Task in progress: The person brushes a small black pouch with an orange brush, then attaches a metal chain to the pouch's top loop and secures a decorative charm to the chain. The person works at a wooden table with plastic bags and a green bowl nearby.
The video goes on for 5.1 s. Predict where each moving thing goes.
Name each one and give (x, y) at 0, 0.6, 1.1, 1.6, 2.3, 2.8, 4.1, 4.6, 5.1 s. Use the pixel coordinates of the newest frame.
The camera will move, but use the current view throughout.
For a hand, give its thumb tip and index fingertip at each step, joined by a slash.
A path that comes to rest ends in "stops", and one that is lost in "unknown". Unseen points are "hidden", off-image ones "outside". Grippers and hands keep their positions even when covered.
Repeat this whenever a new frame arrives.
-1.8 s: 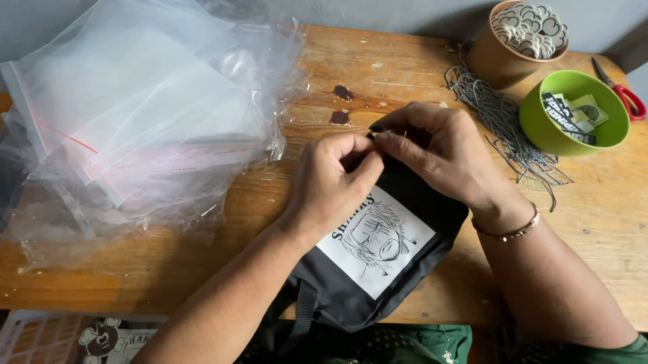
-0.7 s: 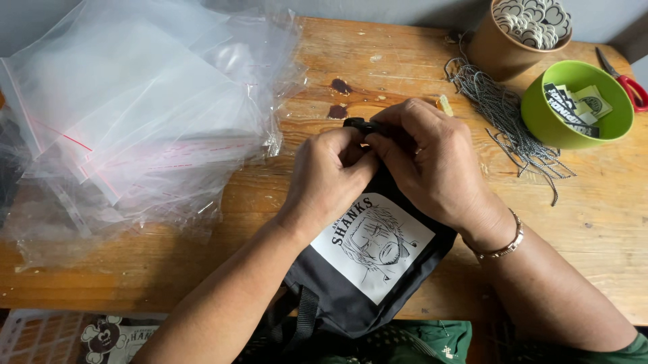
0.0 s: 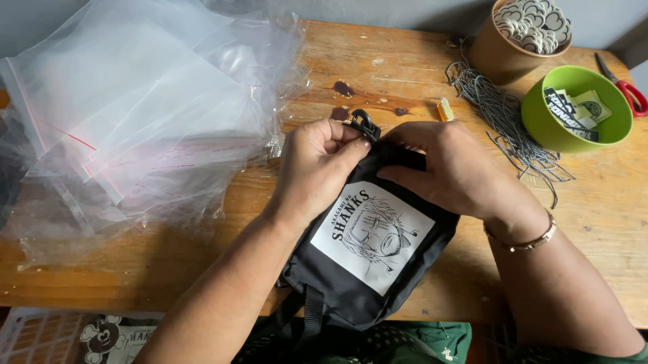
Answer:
black pouch with white Shanks patch: (371, 235) (411, 215) (417, 222) (420, 204) (398, 205) (399, 174) (377, 157) stops
left hand: (368, 141)/(368, 145) (362, 159)/(355, 164) (380, 156)/(386, 149) (387, 166)/(384, 165) (377, 161)/(369, 145) (370, 130)/(362, 119) (344, 137)/(321, 108) (342, 100)/(339, 106) (354, 107)/(347, 106)
right hand: (381, 174)/(378, 152) (422, 148)/(415, 140) (428, 157)/(416, 143) (440, 136)/(433, 125) (397, 142)/(396, 125) (363, 163)/(384, 149) (364, 155)/(363, 143) (374, 142)/(377, 139) (369, 150)/(375, 146)

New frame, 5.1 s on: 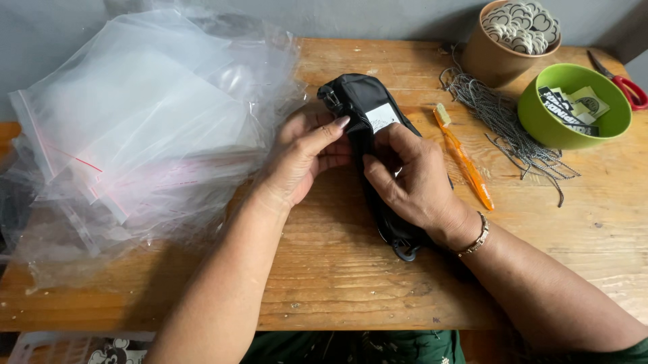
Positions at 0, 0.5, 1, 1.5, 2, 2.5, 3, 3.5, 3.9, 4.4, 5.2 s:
black pouch with white Shanks patch: (377, 162) (377, 161) (373, 163) (377, 163) (396, 157) (390, 162) (390, 164) (379, 172) (369, 166) (362, 186) (375, 175)
left hand: (350, 116)/(343, 116) (352, 114)/(357, 137) (369, 131)/(367, 122) (344, 143)/(343, 136) (342, 113)/(343, 126) (343, 117)/(343, 121) (336, 128)/(335, 138) (358, 134)/(318, 89) (396, 211)/(362, 147) (413, 234)/(378, 162) (363, 184)/(351, 147)
right hand: (368, 158)/(373, 154) (367, 160)/(375, 157) (362, 165)/(370, 158) (358, 165)/(360, 154) (361, 154)/(367, 138) (367, 148)/(369, 135) (335, 180)/(338, 163) (389, 130)/(395, 82) (364, 160)/(373, 119) (393, 137)/(408, 122) (356, 166)/(372, 128)

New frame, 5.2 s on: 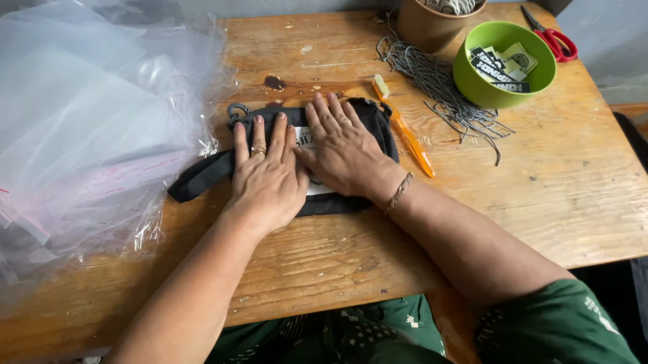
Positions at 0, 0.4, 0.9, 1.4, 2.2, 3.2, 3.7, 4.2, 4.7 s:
black pouch with white Shanks patch: (312, 158) (310, 162) (310, 155) (318, 152) (315, 179) stops
metal ball chain: hidden hidden hidden hidden hidden hidden hidden (422, 68) (386, 75)
left hand: (304, 168)/(290, 131) (306, 156)/(285, 114) (304, 161)/(282, 119) (314, 163)/(293, 130) (369, 82)/(359, 78) (376, 70)/(377, 79) (380, 80)/(380, 86) (373, 75)/(375, 85) (382, 52)/(387, 55)
right hand: (294, 150)/(308, 108) (300, 138)/(310, 93) (301, 151)/(313, 100) (319, 146)/(320, 118) (413, 68)/(419, 68) (425, 56)/(425, 54) (433, 59)/(435, 58) (421, 61)/(422, 59) (377, 62)/(376, 63)

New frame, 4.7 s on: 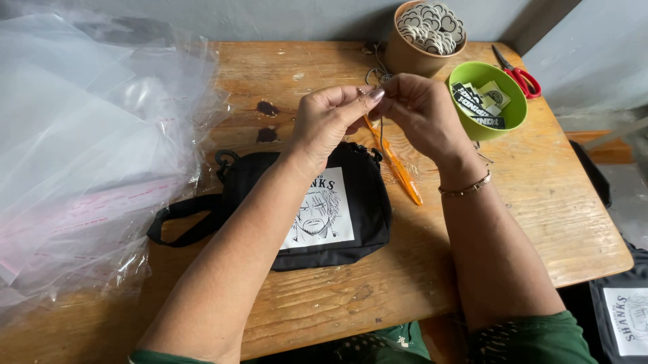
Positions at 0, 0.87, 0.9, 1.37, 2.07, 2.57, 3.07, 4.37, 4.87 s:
metal ball chain: (381, 113) (334, 93) (339, 95) (349, 93) (338, 91) (373, 97) (488, 70) (368, 84) (352, 98)
skull and crossbones charm: hidden hidden hidden hidden hidden (427, 32) (427, 30) (337, 116) (339, 119)
left hand: (379, 93)/(381, 94) (340, 73)/(336, 86) (346, 76)/(342, 90) (352, 82)/(344, 103) (345, 74)/(346, 91) (378, 88)/(370, 94) (435, 17)/(391, 12) (331, 99)/(332, 92) (335, 104)/(333, 94)
right hand: (373, 101)/(371, 101) (391, 104)/(390, 102) (384, 96)/(381, 90) (349, 115)/(344, 99) (444, 38)/(440, 39) (444, 33)/(441, 31) (450, 16)/(459, 22) (381, 84)/(370, 95) (345, 103)/(354, 94)

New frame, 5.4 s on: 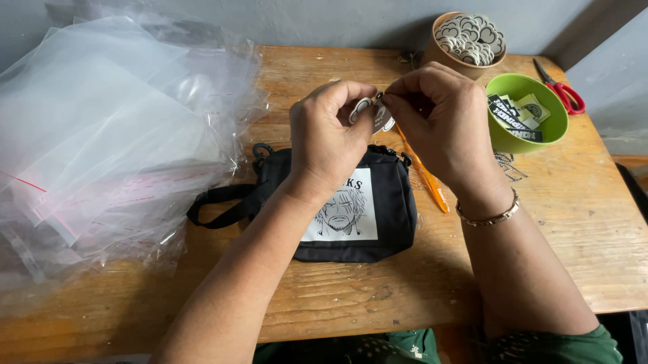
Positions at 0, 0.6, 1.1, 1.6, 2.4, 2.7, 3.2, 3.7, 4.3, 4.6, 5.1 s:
metal ball chain: (383, 97) (381, 96) (384, 99) (412, 145) (405, 125) (402, 123) (369, 112) (356, 121) (369, 128) (367, 130) (417, 164)
skull and crossbones charm: (374, 113) (373, 116) (382, 109) (378, 135) (388, 139) (385, 141) (381, 140) (369, 151) (369, 152) (370, 164) (403, 177)
left hand: (369, 107)/(376, 95) (373, 109)/(378, 98) (381, 107)/(383, 97) (367, 85)/(383, 100) (383, 107)/(393, 119) (379, 106)/(387, 121) (350, 97)/(353, 100) (331, 97)/(339, 111) (348, 98)/(342, 109) (354, 101)/(347, 112) (348, 143)/(338, 137)
right hand: (389, 99)/(390, 100) (387, 94)/(391, 98) (385, 95)/(393, 96) (378, 108)/(383, 107) (393, 110)/(392, 103) (390, 114)/(389, 109) (390, 123)/(393, 111) (379, 131)/(380, 123) (380, 105)/(376, 104) (364, 122)/(361, 125) (422, 172)/(437, 181)

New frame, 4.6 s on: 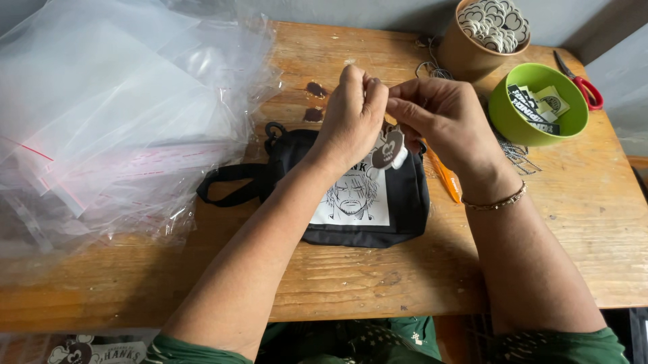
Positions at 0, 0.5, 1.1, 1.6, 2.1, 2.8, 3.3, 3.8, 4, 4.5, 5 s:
metal ball chain: (388, 111) (436, 150) (379, 141) (379, 167) (373, 165) (370, 169) (375, 160) (394, 123) (393, 123) (397, 99) (384, 115)
skull and crossbones charm: (388, 148) (421, 163) (415, 179) (412, 188) (411, 186) (408, 188) (410, 180) (408, 153) (408, 156) (408, 145) (404, 154)
left hand: (376, 81)/(366, 92) (364, 126)/(354, 119) (345, 148)/(338, 141) (368, 134)/(361, 127) (362, 121)/(366, 110) (369, 126)/(359, 127) (372, 115)/(369, 112) (364, 107)/(350, 85) (370, 109)/(359, 86) (362, 106)/(356, 92) (376, 113)/(373, 87)
right hand: (386, 102)/(383, 106) (441, 157)/(456, 168) (386, 150)/(392, 156) (379, 170)/(379, 172) (381, 172)/(377, 170) (376, 174)/(371, 172) (381, 164)/(377, 164) (390, 121)/(388, 102) (390, 123)/(386, 105) (389, 111)/(400, 102) (385, 120)/(382, 112)

